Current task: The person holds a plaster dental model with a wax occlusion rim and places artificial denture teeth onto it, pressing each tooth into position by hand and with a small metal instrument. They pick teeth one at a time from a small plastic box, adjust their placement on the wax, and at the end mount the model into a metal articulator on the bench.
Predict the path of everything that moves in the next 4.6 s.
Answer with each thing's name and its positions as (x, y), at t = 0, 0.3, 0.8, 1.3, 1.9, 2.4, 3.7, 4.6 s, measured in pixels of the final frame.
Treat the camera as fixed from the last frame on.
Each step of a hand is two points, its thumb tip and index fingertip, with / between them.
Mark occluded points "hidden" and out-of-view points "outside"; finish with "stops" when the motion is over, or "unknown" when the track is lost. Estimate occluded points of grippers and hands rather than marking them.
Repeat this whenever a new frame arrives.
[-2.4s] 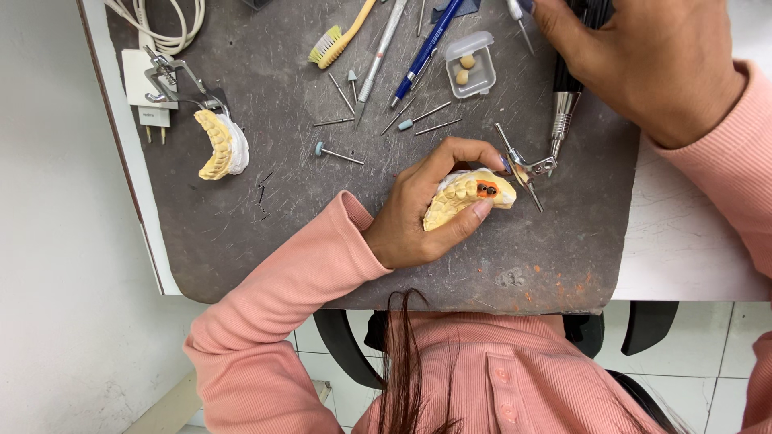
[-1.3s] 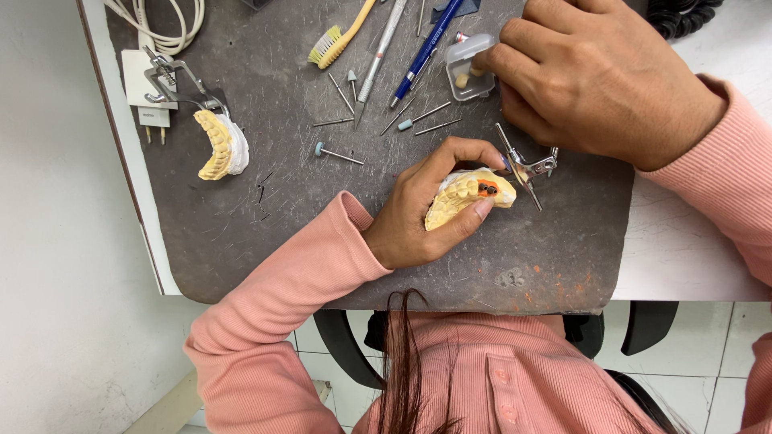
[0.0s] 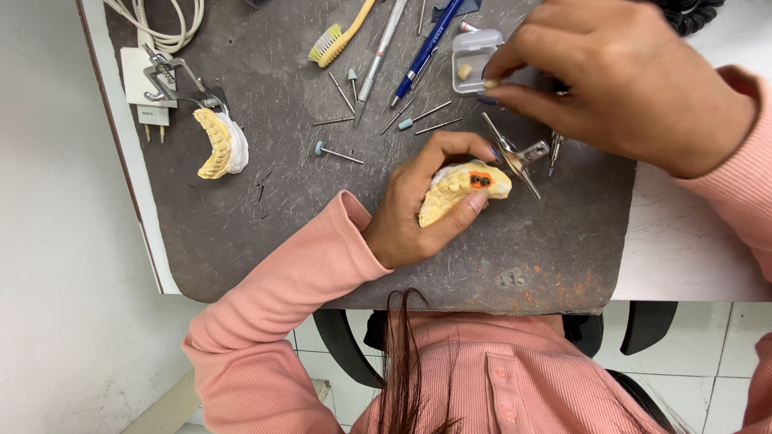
yellow plaster dental model with orange wax and metal hinge: (462, 189) (445, 169) (442, 167) (442, 166) (436, 167) (438, 172) (442, 176) (445, 175)
ivory artificial tooth: (490, 84) (493, 114) (489, 126) (483, 135) (473, 145) (465, 155) hidden hidden
left hand: (480, 197)/(478, 159) (464, 183)/(458, 131) (464, 178)/(454, 125) (466, 179)/(455, 122) (464, 180)/(446, 128) (466, 183)/(438, 125) (472, 185)/(443, 123) (470, 186)/(445, 111)
right hand: (506, 98)/(511, 71) (527, 108)/(514, 78) (522, 132)/(491, 110) (510, 139)/(485, 118) (485, 160)/(470, 130) (484, 169)/(467, 145) (500, 167)/(465, 144) (491, 159)/(471, 136)

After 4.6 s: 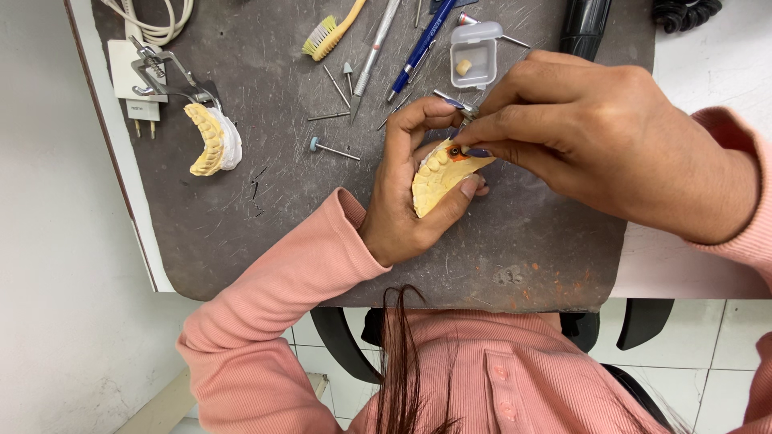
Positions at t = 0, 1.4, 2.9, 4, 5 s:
yellow plaster dental model with orange wax and metal hinge: (443, 171) (442, 166) (444, 161) (444, 165) (421, 158)
ivory artificial tooth: hidden hidden hidden (466, 147) (445, 158)
left hand: (469, 182)/(443, 105) (470, 175)/(442, 98) (465, 172)/(435, 104) (467, 174)/(438, 109) (429, 156)/(412, 112)
right hand: (489, 155)/(470, 131) (499, 163)/(473, 141) (496, 142)/(487, 118) (494, 163)/(470, 140) (489, 170)/(475, 86)

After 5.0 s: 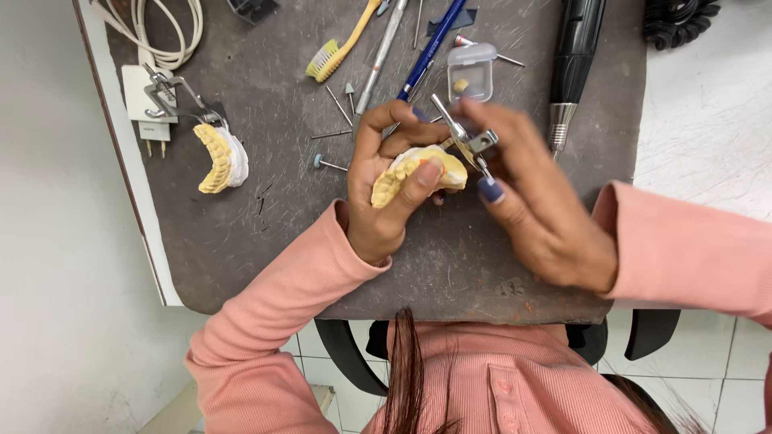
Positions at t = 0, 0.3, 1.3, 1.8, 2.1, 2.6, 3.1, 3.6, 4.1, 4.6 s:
yellow plaster dental model with orange wax and metal hinge: (422, 171) (427, 174) (435, 187) (444, 191) (439, 191) (456, 200) (463, 215) (460, 183) (447, 181) (444, 191)
ivory artificial tooth: (446, 171) (442, 173) (449, 206) (456, 176) (451, 176) (471, 173) (480, 178) (489, 183) (467, 194) (464, 201)
left hand: (430, 169)/(413, 126) (433, 185)/(411, 142) (454, 220)/(433, 192) (444, 181)/(449, 158) (449, 182)/(446, 158) (482, 234)/(462, 152) (482, 253)/(484, 185) (475, 212)/(450, 142) (444, 185)/(447, 179) (473, 217)/(450, 172)
right hand: (489, 182)/(474, 101) (487, 186)/(472, 114) (529, 230)/(490, 170) (539, 194)/(456, 158) (515, 184)/(455, 163) (526, 152)/(468, 174) (539, 180)/(488, 200) (516, 210)/(473, 157) (544, 195)/(482, 167) (520, 214)/(497, 164)

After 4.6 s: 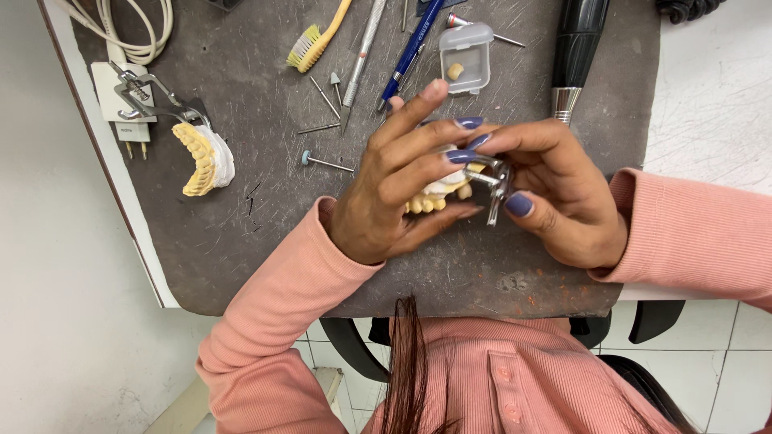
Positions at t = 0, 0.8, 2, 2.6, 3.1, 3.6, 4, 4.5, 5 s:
yellow plaster dental model with orange wax and metal hinge: (442, 181) (434, 174) (439, 186) (429, 172) (412, 130) (357, 143) (381, 144) (406, 144) (446, 168)
ivory artificial tooth: (463, 192) (470, 170) (482, 167) (478, 136) outside outside outside stops
ivory artificial tooth: (455, 70) (455, 70) (455, 70) (455, 70) (455, 70) (455, 70) (464, 92) (475, 119) (485, 144)
left hand: (474, 206)/(447, 162) (464, 208)/(441, 136) (468, 216)/(438, 162) (455, 194)/(411, 145) (427, 152)/(387, 114) (387, 149)/(325, 136) (404, 155)/(343, 131) (424, 162)/(385, 137) (413, 175)/(426, 156)
right hand: (522, 204)/(497, 151) (525, 148)/(480, 89) (487, 175)/(485, 145) (485, 139)/(486, 108) (520, 45)/(528, 32) (523, 32)/(530, 21) (479, 79)/(487, 63) (528, 46)/(505, 37) (515, 152)/(494, 123)

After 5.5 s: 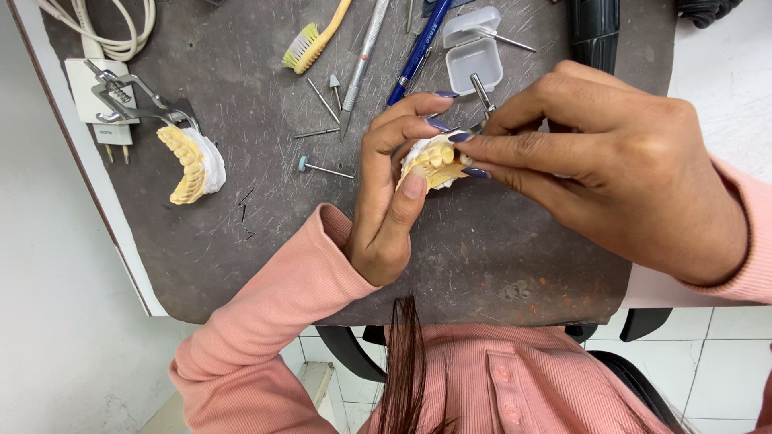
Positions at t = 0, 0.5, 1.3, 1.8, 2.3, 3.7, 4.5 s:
yellow plaster dental model with orange wax and metal hinge: (434, 162) (431, 160) (429, 156) (431, 160) (433, 182) (430, 161) (428, 167)
ivory artificial tooth: (467, 158) (463, 154) (456, 146) (453, 168) (451, 187) (442, 145) (441, 165)
left hand: (414, 176)/(425, 136) (420, 175)/(424, 134) (416, 173)/(416, 131) (416, 181)/(412, 135) (428, 194)/(429, 143) (412, 172)/(400, 127) (406, 188)/(394, 138)
right hand: (491, 171)/(470, 145) (479, 166)/(460, 135) (476, 162)/(471, 144) (469, 167)/(471, 138) (580, 95)/(582, 54) (486, 156)/(477, 131) (475, 180)/(461, 148)

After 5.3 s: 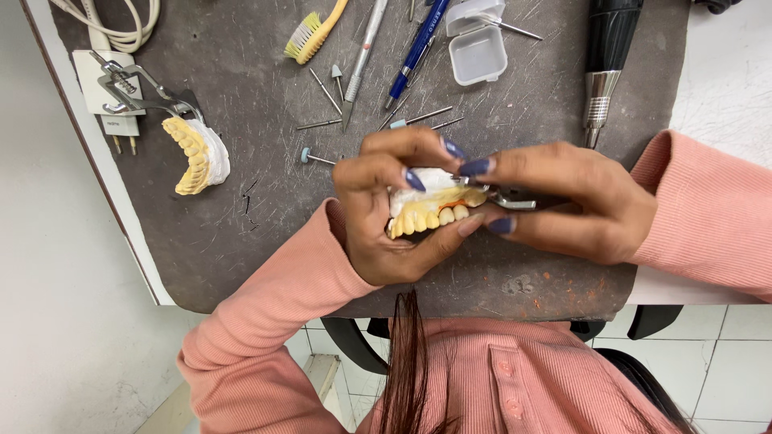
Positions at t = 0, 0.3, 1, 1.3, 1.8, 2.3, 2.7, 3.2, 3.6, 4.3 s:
yellow plaster dental model with orange wax and metal hinge: (434, 205) (432, 176) (432, 180) (435, 180) (436, 175) (433, 178) (436, 152) (442, 158) (443, 155) (436, 145)
ivory artificial tooth: (461, 212) (466, 179) (445, 219) (449, 219) (456, 216) (464, 213) (477, 152) (481, 158) (482, 148) (493, 142)
ivory artificial tooth: (446, 216) (453, 178) (446, 207) (449, 207) (454, 205) (460, 202) (465, 147) (469, 154) (471, 146) (452, 144)
left hand: (474, 218)/(408, 170) (428, 201)/(407, 125) (420, 172)/(441, 137) (430, 169)/(449, 141) (463, 219)/(449, 139) (464, 224)/(444, 157) (435, 175)/(430, 125) (406, 177)/(432, 142) (400, 180)/(426, 128) (421, 149)/(419, 103)
right hand: (497, 231)/(493, 181) (483, 201)/(485, 128) (479, 257)/(486, 228) (480, 261)/(488, 232) (486, 261)/(494, 230) (497, 248)/(513, 221) (506, 171)/(506, 133) (497, 176)/(500, 140) (497, 159)/(492, 128) (500, 155)/(502, 126)

